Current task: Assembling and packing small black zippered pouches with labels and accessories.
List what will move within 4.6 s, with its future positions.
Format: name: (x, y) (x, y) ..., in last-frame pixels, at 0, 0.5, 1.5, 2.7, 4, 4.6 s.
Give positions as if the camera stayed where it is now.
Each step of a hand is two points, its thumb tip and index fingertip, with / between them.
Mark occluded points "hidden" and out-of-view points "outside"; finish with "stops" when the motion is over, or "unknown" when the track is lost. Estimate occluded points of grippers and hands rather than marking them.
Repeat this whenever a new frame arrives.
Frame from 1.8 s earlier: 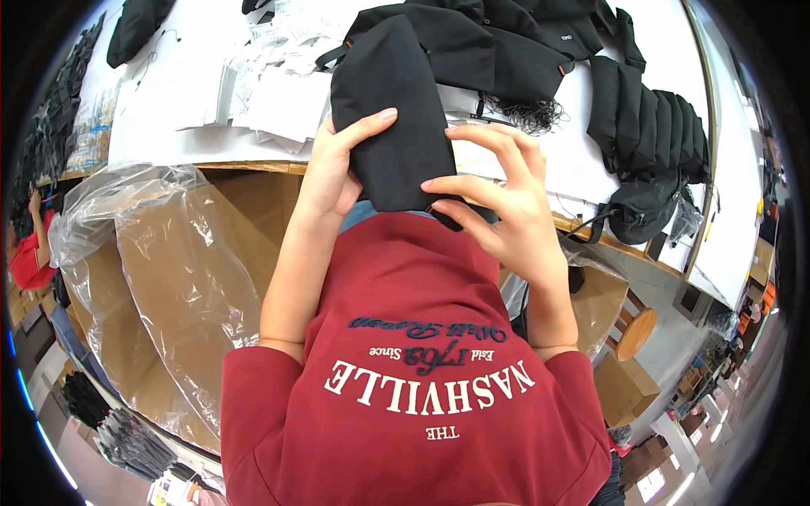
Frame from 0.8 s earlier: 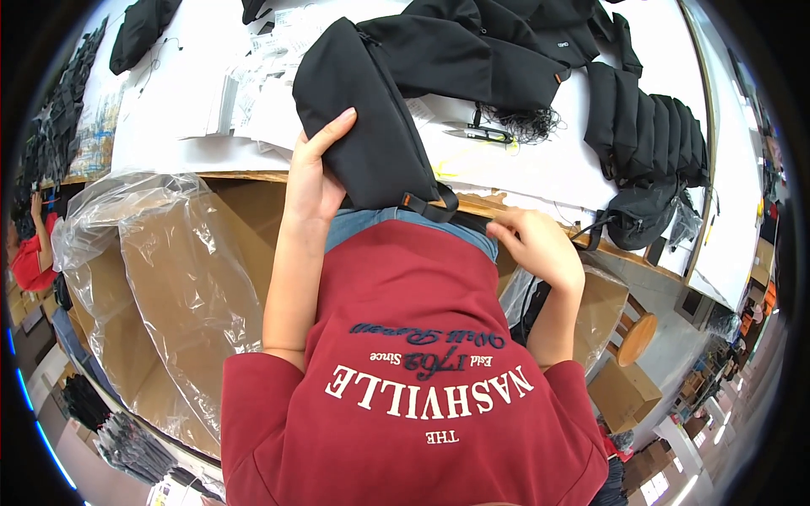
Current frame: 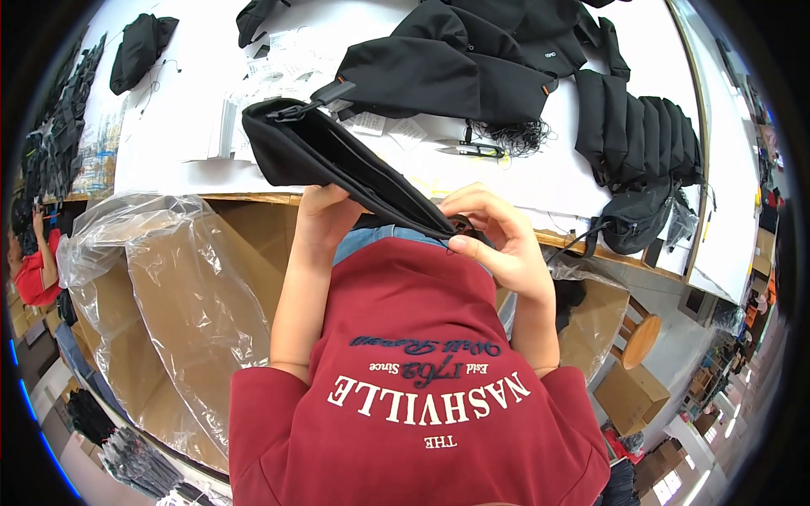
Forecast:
black zippered pouch: (342, 164) (375, 166) (355, 157) (328, 184) (397, 173) (412, 197)
left hand: (342, 182)/(355, 169) (363, 191)/(377, 153) (329, 156)/(357, 151) (305, 178)/(315, 167) (378, 174)/(395, 144) (401, 178)/(416, 164)
right hand: (451, 245)/(444, 211) (425, 235)/(433, 217) (450, 257)/(443, 221) (428, 258)/(427, 225) (444, 217)/(449, 186) (477, 151)/(489, 143)

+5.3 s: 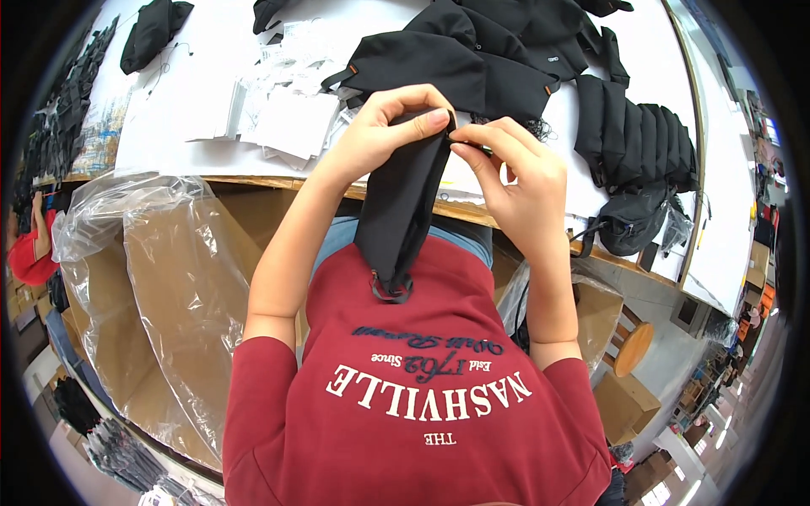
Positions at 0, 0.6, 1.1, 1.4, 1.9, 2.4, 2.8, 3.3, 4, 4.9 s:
black zippered pouch: (402, 200) (376, 147) (377, 147) (384, 153) (426, 135) (429, 168) (390, 133) (358, 102) (387, 114) (384, 127)
left hand: (447, 114)/(445, 129) (405, 40)/(417, 62) (407, 33)/(423, 51) (432, 48)/(444, 66) (361, 108)/(402, 106) (407, 186)/(415, 151) (353, 121)/(397, 128) (330, 99)/(357, 113) (344, 123)/(378, 106) (376, 155)/(392, 120)
right hand: (461, 148)/(465, 140) (408, 222)/(406, 213) (403, 229)/(402, 224) (403, 199)/(409, 193) (446, 171)/(451, 165) (507, 122)/(511, 119) (459, 162)/(470, 134) (406, 234)/(416, 222) (417, 179)/(434, 168) (466, 206)/(474, 154)

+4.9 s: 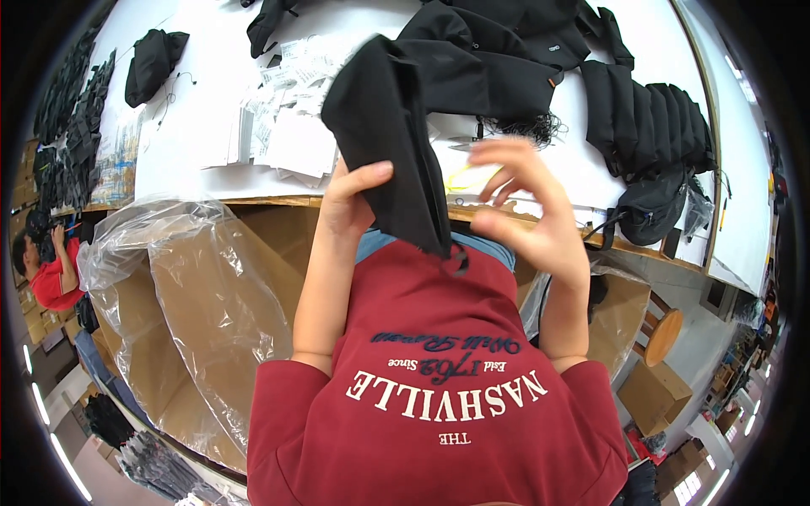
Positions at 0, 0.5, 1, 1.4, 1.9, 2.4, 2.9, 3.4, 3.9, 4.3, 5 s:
black zippered pouch: (390, 142) (444, 185) (430, 207) (397, 175) (380, 152) (372, 151) (420, 203) (379, 158) (425, 158) (431, 204) (458, 191)
left hand: (384, 171)/(397, 133) (442, 185)/(446, 162) (431, 126)/(450, 126) (367, 75)/(393, 88) (347, 48)/(370, 50) (332, 40)/(358, 52) (431, 110)/(443, 113) (345, 51)/(366, 75) (356, 102)/(354, 75) (397, 212)/(371, 145) (409, 217)/(396, 177)
right hand: (476, 215)/(479, 162) (487, 132)/(499, 123) (464, 159)/(472, 150) (432, 231)/(433, 223) (429, 257)/(427, 250) (424, 247)/(420, 243) (463, 146)/(465, 143) (417, 253)/(415, 248) (485, 235)/(485, 157) (531, 185)/(499, 185) (511, 208)/(509, 191)

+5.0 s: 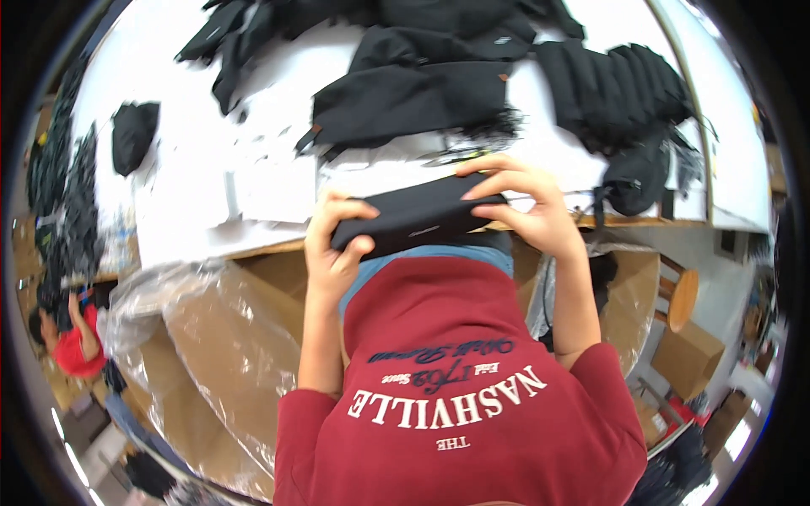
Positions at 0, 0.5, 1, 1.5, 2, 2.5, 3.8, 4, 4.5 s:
black zippered pouch: (418, 215) (522, 136) (571, 78) (585, 73) (608, 73) (582, 77) (571, 75) stops
black and white hang tags: hidden hidden hidden hidden hidden (282, 194) (281, 204) (291, 204) (379, 217)
left hand: (379, 249)/(364, 213) (338, 222)/(349, 176) (303, 196)/(272, 175) (310, 195)/(262, 170) (311, 193)/(261, 171) (303, 194)/(253, 174) (275, 209)/(239, 192) (285, 210)/(246, 186) (381, 222)/(361, 178)
right hand: (479, 215)/(472, 200) (563, 171)/(560, 137) (564, 117)/(564, 95) (585, 86)/(589, 69) (607, 98)/(613, 80) (579, 108)/(606, 69) (556, 110)/(561, 107) (632, 96)/(629, 89) (479, 169)/(477, 124)

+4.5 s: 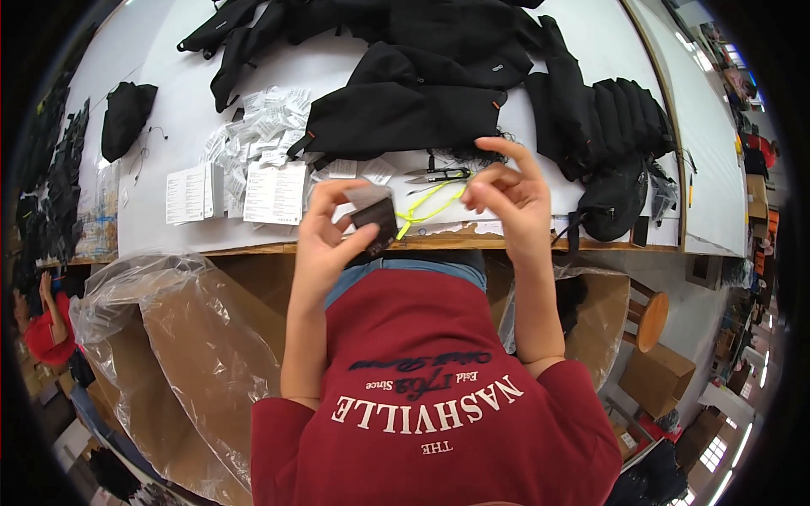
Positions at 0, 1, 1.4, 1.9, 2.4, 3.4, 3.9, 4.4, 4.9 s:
black zippered pouch: (370, 120) (370, 120) (370, 120) (370, 120) (370, 120) (370, 120) (379, 129) (400, 163) (400, 163)
black and white hang tags: (373, 224) (394, 232) (391, 225) (398, 229) (398, 255) (399, 262) (398, 215) (415, 243) (419, 254)
left hand: (374, 229)/(359, 184) (395, 226)/(389, 211) (392, 229)/(389, 217) (393, 241)/(391, 232) (391, 240)/(395, 233) (301, 160)/(287, 153) (311, 170)/(297, 168) (381, 226)/(386, 219) (373, 224)/(370, 221)
right hand: (475, 187)/(478, 145) (424, 215)/(411, 178) (418, 211)/(418, 179) (419, 230)/(423, 214) (419, 242)/(423, 231) (408, 237)/(408, 239) (404, 229)/(405, 229) (405, 232)/(405, 224) (408, 237)/(407, 225)

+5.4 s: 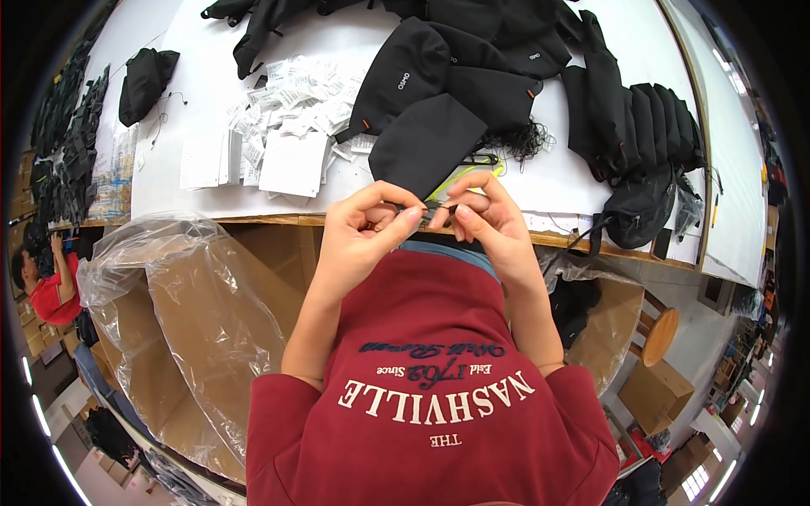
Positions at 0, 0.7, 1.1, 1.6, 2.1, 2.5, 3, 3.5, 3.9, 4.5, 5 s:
black zippered pouch: (425, 145) (427, 153) (428, 155) (425, 154) (424, 159) (415, 183) (440, 205) (436, 216) (429, 222) (393, 232) (374, 237)
black and white hang tags: (418, 233) (409, 250) (410, 252) (408, 231) (454, 218) (485, 239) (492, 290) (513, 286) (517, 288) (461, 271) (466, 276)
left hand: (413, 211)/(413, 208) (418, 225)/(417, 227) (422, 229)/(418, 231) (424, 224)/(423, 222) (431, 232)/(430, 223) (485, 306)/(489, 299) (421, 220)/(445, 186) (402, 221)/(415, 208) (398, 228)/(414, 214) (377, 255)/(369, 240) (354, 244)/(346, 232)
right hand: (460, 209)/(456, 194) (444, 223)/(452, 202) (441, 226)/(452, 217) (444, 221)/(453, 208) (484, 201)/(491, 184) (467, 184)/(454, 189) (457, 211)/(465, 214) (458, 205)/(466, 204) (451, 209)/(459, 209) (448, 288)/(445, 228) (455, 269)/(458, 252)

